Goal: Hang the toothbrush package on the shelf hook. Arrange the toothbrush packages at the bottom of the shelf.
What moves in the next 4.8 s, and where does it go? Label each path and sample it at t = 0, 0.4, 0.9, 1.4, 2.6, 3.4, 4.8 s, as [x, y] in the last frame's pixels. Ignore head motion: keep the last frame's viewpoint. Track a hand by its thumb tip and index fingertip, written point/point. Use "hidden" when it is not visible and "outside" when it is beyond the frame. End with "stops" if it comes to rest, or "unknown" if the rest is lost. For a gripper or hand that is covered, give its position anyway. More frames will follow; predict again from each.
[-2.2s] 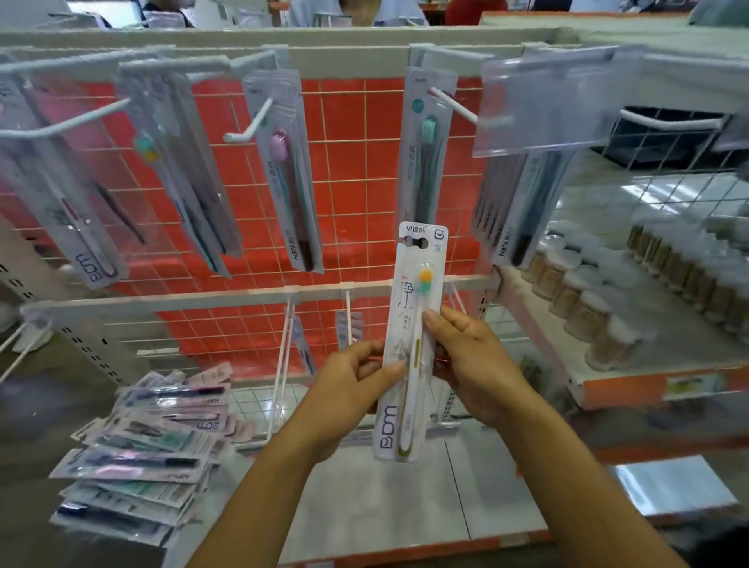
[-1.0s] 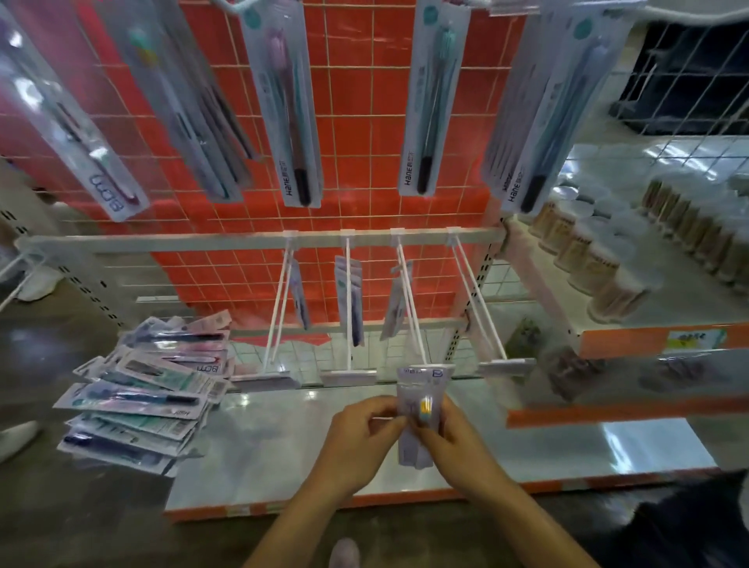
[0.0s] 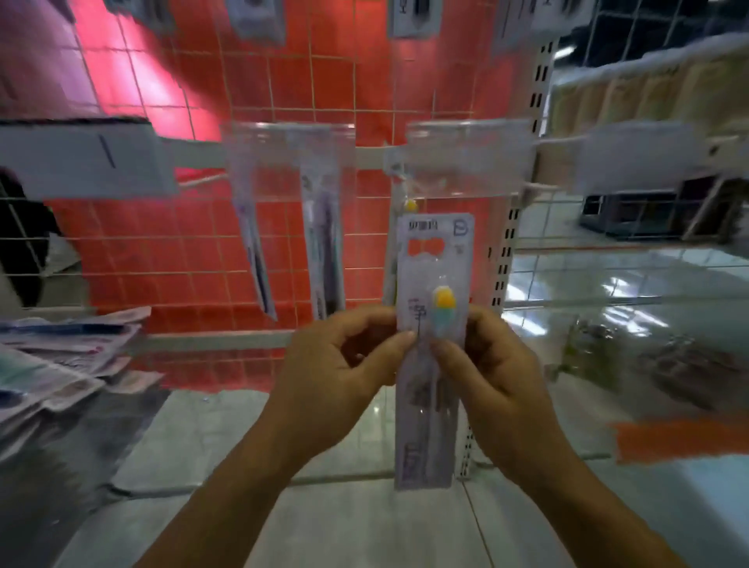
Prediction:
BOM toothbrush package with yellow bristles: [429, 351] [449, 313] [427, 316] [406, 255] [399, 246] stops
left hand: [428, 331]/[431, 320] [435, 278]/[449, 271] [410, 263]/[423, 266] [386, 250]/[373, 229] [240, 379]/[241, 361] outside outside
right hand: [431, 338]/[420, 322] [453, 281]/[441, 259] [425, 261]/[422, 253] [406, 225]/[408, 223] [239, 389]/[231, 384] outside outside

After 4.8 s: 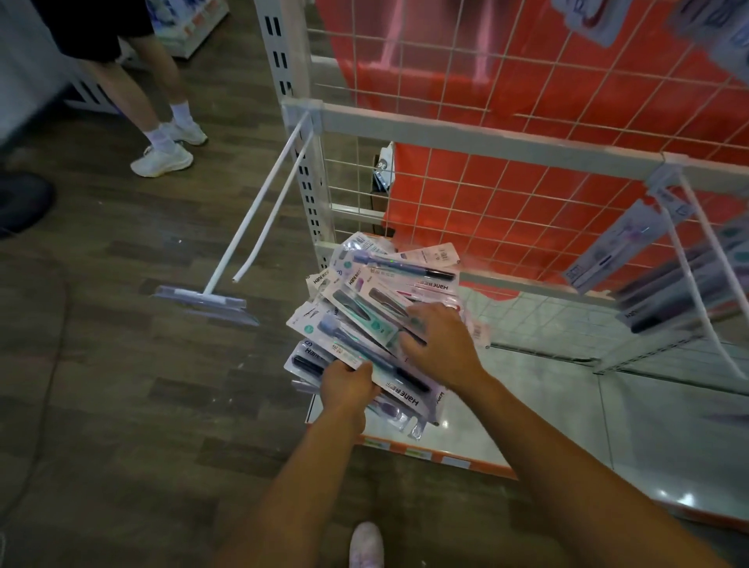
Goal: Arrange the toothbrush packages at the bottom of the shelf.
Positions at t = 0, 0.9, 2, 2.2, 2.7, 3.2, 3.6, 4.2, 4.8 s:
Hane blue toothbrush package: [365, 358] [364, 343] [433, 307] [517, 303] outside outside outside outside outside
Hane green toothbrush package: [396, 310] [395, 319] [517, 296] [678, 315] outside hidden hidden hidden hidden
left hand: [367, 365]/[371, 363] [361, 353]/[368, 350] [436, 304]/[442, 301] [531, 307]/[531, 296] outside outside outside outside outside
right hand: [396, 333]/[404, 310] [418, 332]/[412, 324] [512, 304]/[493, 295] [624, 325]/[611, 297] outside outside outside unknown

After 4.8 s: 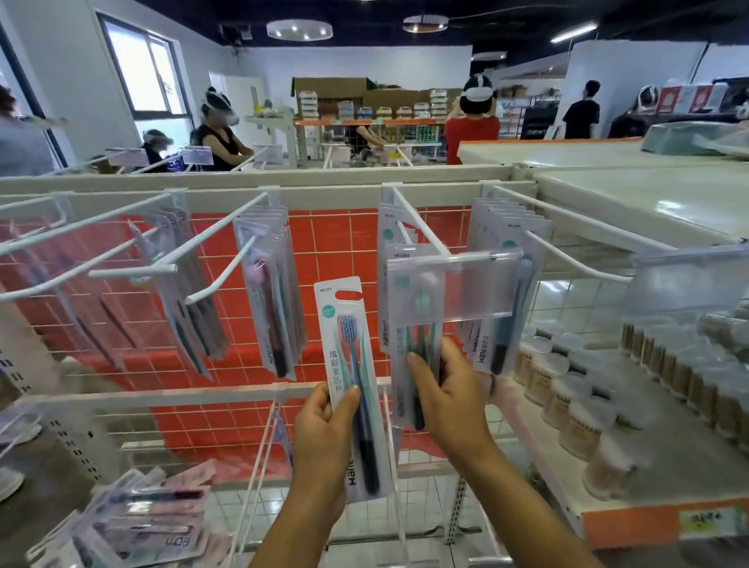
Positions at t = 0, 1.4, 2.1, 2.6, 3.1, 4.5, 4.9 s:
Hane blue toothbrush package: [353, 389] [491, 378] [565, 372] [521, 307] [508, 311] stops
Hane green toothbrush package: [417, 340] [397, 301] stops
left hand: [356, 385]/[361, 379] [463, 389]/[476, 386] [448, 407]/[459, 403] [437, 414]/[447, 408] [423, 421]/[430, 412] [239, 501]/[240, 491] [93, 554]/[96, 545]
right hand: [404, 349]/[400, 353] [508, 356]/[484, 369] [591, 340]/[561, 370] [536, 282]/[521, 295] [531, 304]/[529, 310] [240, 497]/[230, 496] [96, 543]/[81, 543]

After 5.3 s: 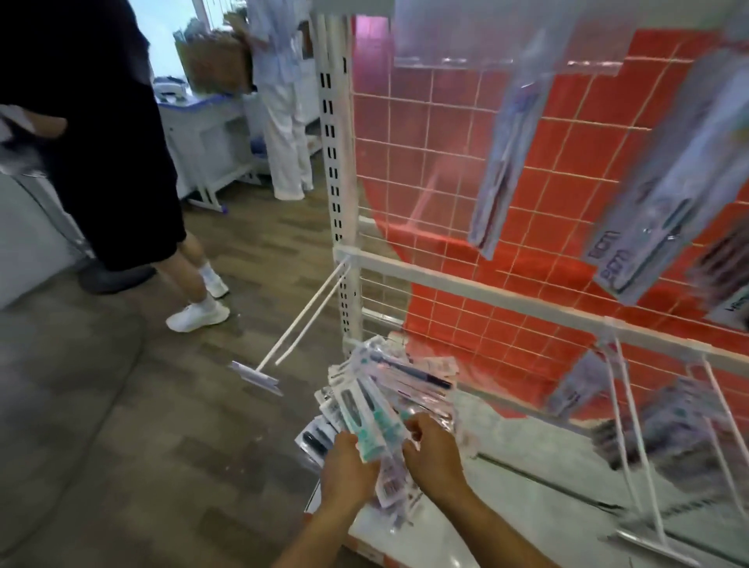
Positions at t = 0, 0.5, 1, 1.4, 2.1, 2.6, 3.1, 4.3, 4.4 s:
Hane green toothbrush package: [389, 433] [381, 434] [390, 450] [418, 383] [502, 379] [597, 383] [739, 427] outside outside
Hane green toothbrush package: [357, 419] [358, 415] [366, 406] [380, 409] [433, 371] [482, 364] [588, 385] outside outside
left hand: [381, 452]/[368, 444] [370, 447]/[354, 441] [373, 437]/[366, 426] [376, 405]/[378, 390] [450, 376]/[440, 363] [490, 362]/[508, 355] [631, 394]/[654, 387] outside outside
right hand: [403, 428]/[401, 424] [384, 429]/[384, 423] [389, 423]/[385, 425] [433, 398]/[425, 392] [503, 378]/[463, 365] [605, 390]/[566, 359] outside/[719, 392] outside unknown

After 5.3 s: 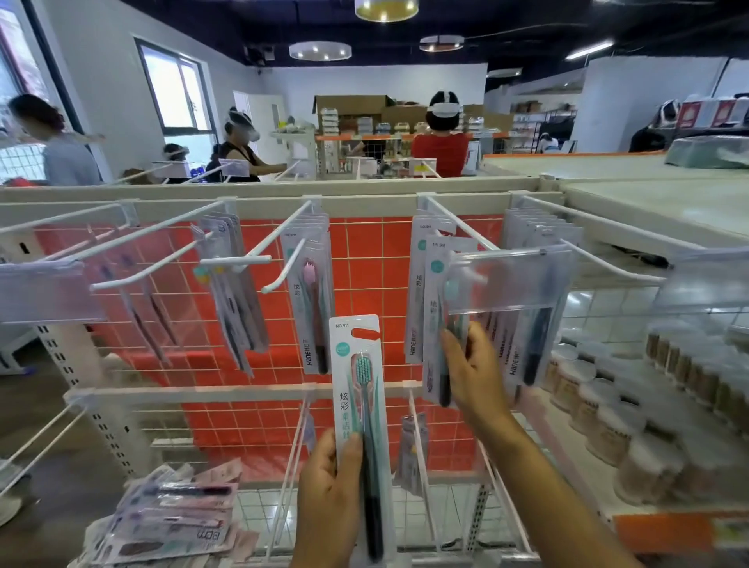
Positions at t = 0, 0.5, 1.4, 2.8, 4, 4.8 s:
Hane green toothbrush package: [447, 322] [433, 301] [433, 301] hidden hidden hidden
Hane green toothbrush package: [363, 439] [365, 436] [468, 387] [432, 305] [438, 324] [438, 324]
left hand: [359, 430]/[373, 422] [363, 429]/[375, 422] [472, 425]/[485, 391] [434, 372]/[413, 345] [347, 446]/[348, 434] [154, 519]/[161, 492]
right hand: [441, 326]/[436, 331] [437, 336]/[445, 341] [461, 387]/[462, 394] [440, 298]/[439, 307] [374, 448]/[370, 465] [180, 499]/[183, 497]

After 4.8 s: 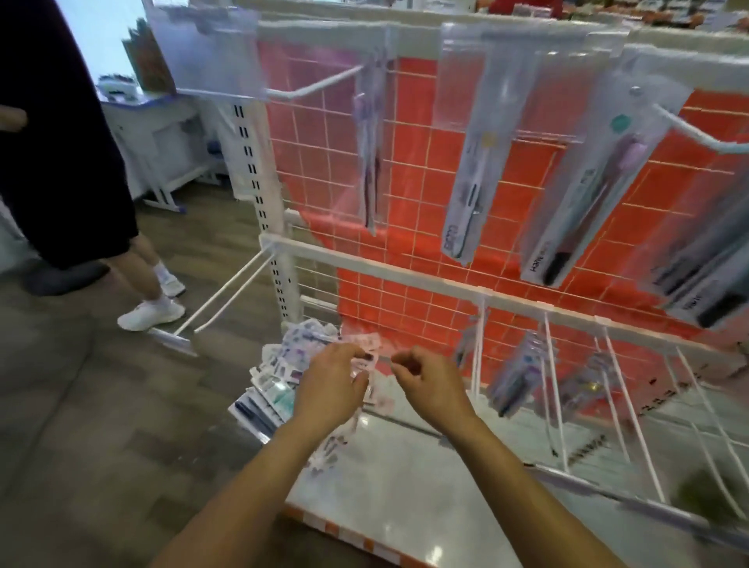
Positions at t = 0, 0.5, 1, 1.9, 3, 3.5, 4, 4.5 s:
Hane toothbrush package with teal back label: [279, 398] [279, 398] [281, 408] [288, 410] [295, 414] [289, 415] [276, 415] [285, 401]
left hand: [365, 367]/[366, 347] [291, 403]/[285, 383] [290, 420]/[282, 399] [295, 409]/[282, 394] [293, 419]/[292, 391] [295, 413]/[298, 393] [278, 403]/[288, 396] [290, 412]/[293, 384]
right hand: [393, 360]/[391, 358] [332, 396]/[337, 384] [294, 426]/[311, 404] [304, 406]/[311, 406] [304, 411]/[304, 401] [295, 413]/[296, 411] [293, 409]/[289, 405] [301, 381]/[298, 391]

